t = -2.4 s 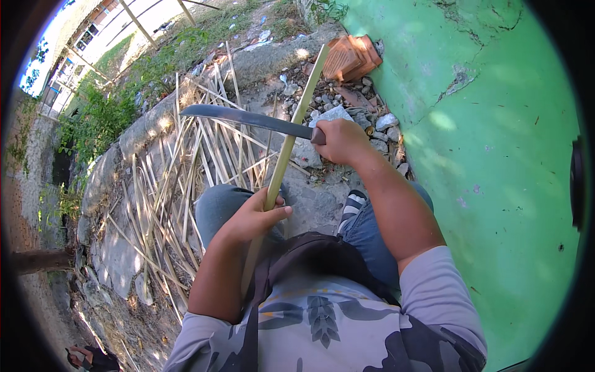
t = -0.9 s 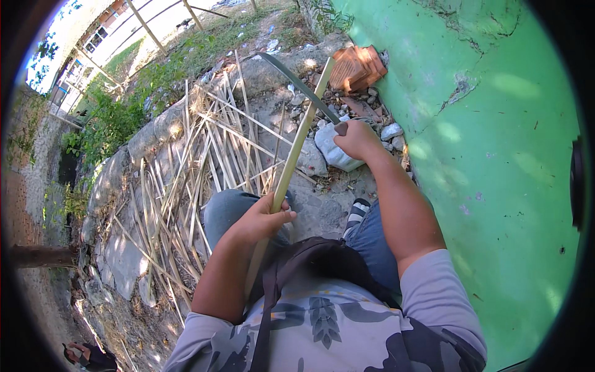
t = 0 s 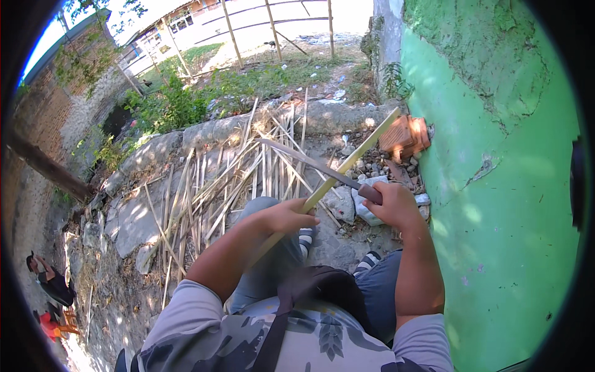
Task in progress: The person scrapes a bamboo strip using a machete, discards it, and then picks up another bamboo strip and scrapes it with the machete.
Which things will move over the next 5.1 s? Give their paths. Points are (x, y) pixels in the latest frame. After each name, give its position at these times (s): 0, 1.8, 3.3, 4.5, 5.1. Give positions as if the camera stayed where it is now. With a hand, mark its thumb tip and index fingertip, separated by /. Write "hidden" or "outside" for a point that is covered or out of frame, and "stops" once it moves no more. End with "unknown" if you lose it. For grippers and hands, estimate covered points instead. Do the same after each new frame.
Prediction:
machete: (325, 169) (298, 166) (336, 143) (315, 141) (295, 158)
long bamboo strip: (318, 194) (309, 192) (321, 181) (302, 187) (304, 187)
left hand: (321, 220)/(313, 216) (320, 206)/(310, 206) (324, 207)/(322, 206) (310, 207)/(305, 202) (310, 209)/(304, 202)
right hand: (362, 204)/(377, 198) (340, 193)/(354, 195) (356, 180)/(363, 180) (336, 183)/(349, 188) (328, 190)/(343, 192)

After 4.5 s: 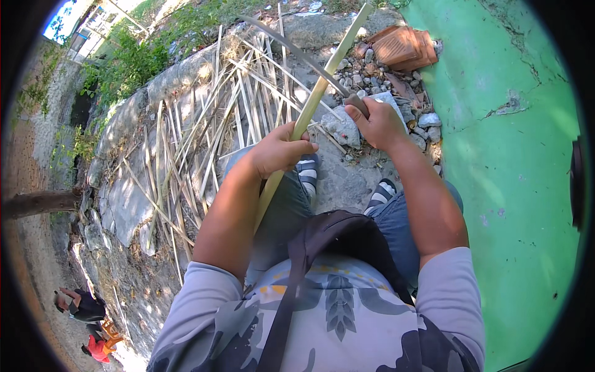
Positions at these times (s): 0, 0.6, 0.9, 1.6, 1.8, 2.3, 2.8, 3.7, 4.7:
machete: (307, 60) (283, 85) (281, 90) (300, 62) (288, 88) (296, 72) (301, 63) (307, 62) (332, 105)
long bamboo strip: (301, 124) (303, 123) (302, 124) (305, 119) (305, 119) (308, 117) (306, 118) (307, 117) (323, 119)
left hand: (317, 149)/(308, 142) (317, 151)/(307, 142) (316, 150)/(306, 142) (316, 149)/(306, 143) (316, 149)/(305, 143) (317, 151)/(307, 143) (316, 152)/(306, 143) (315, 154)/(306, 143) (324, 161)/(310, 159)
right hand: (344, 111)/(360, 114) (335, 122)/(353, 120) (332, 126)/(348, 123) (339, 113)/(353, 117) (337, 120)/(352, 119) (341, 121)/(356, 121) (340, 115)/(351, 114) (340, 111)/(350, 114) (362, 135)/(375, 128)

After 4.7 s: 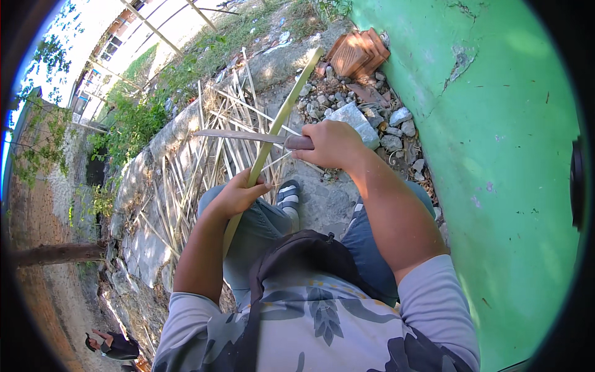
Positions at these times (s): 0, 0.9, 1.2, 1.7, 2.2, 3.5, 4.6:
machete: (265, 138) (262, 132) (251, 146) (250, 151) (259, 140) (255, 122) (253, 138)
long bamboo strip: (264, 152) (271, 157) (264, 160) (266, 165) (271, 166) stops
left hand: (272, 187)/(263, 187) (286, 186)/(272, 184) (280, 188)/(263, 184) (281, 190)/(264, 185) (285, 190)/(267, 184) (284, 192)/(267, 191) (286, 197)/(276, 185)
right hand: (297, 155)/(313, 145) (320, 157)/(324, 145) (308, 155)/(313, 145) (310, 153)/(315, 146) (319, 148)/(323, 142) (316, 142)/(321, 136) (313, 145)/(318, 139)

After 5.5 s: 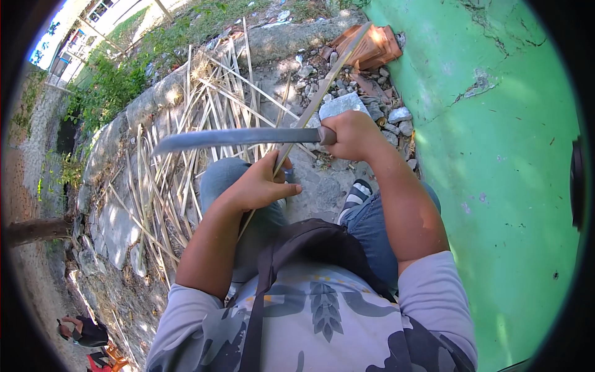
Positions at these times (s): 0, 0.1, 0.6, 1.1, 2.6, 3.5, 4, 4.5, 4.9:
machete: (256, 136) (268, 95) (286, 75) (295, 70) (253, 132) (298, 66) (293, 67) (302, 65) (264, 105)
right hand: (325, 141)/(330, 135) (329, 135)/(333, 131) (337, 128)/(339, 123) (338, 127)/(340, 121) (322, 141)/(327, 134) (334, 125)/(341, 121) (329, 122)/(336, 117) (332, 119)/(338, 113) (328, 133)/(330, 128)

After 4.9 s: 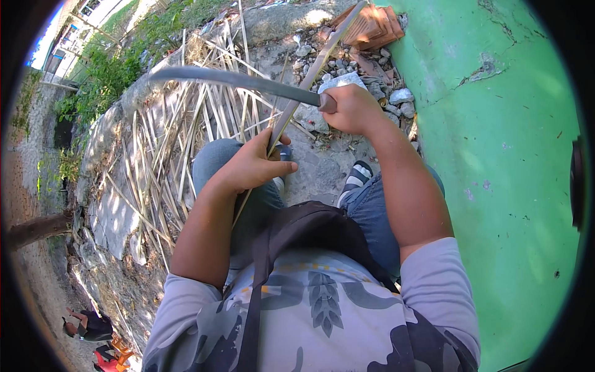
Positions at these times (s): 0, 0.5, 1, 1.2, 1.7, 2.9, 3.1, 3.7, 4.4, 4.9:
machete: (258, 84) (250, 108) (242, 100) (243, 101) (242, 100) (258, 78) (245, 109) (249, 89) (247, 97) (249, 100)

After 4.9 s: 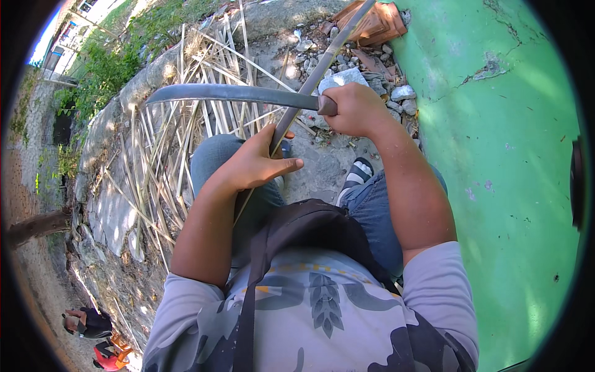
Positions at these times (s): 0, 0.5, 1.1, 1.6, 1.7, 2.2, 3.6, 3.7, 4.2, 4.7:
machete: (249, 94) (268, 63) (251, 90) (244, 111) (251, 97) (256, 86) (247, 92) (242, 110) (238, 124) (240, 106)
left hand: (303, 165)/(289, 139) (302, 165)/(289, 142) (299, 162)/(279, 146) stops
right hand: (327, 113)/(329, 108) (331, 108)/(337, 103) (321, 116)/(326, 112) (322, 122)/(327, 114) (328, 118)/(331, 110) (328, 115)/(330, 110) (321, 120)/(323, 113) (323, 122)/(325, 115) stops

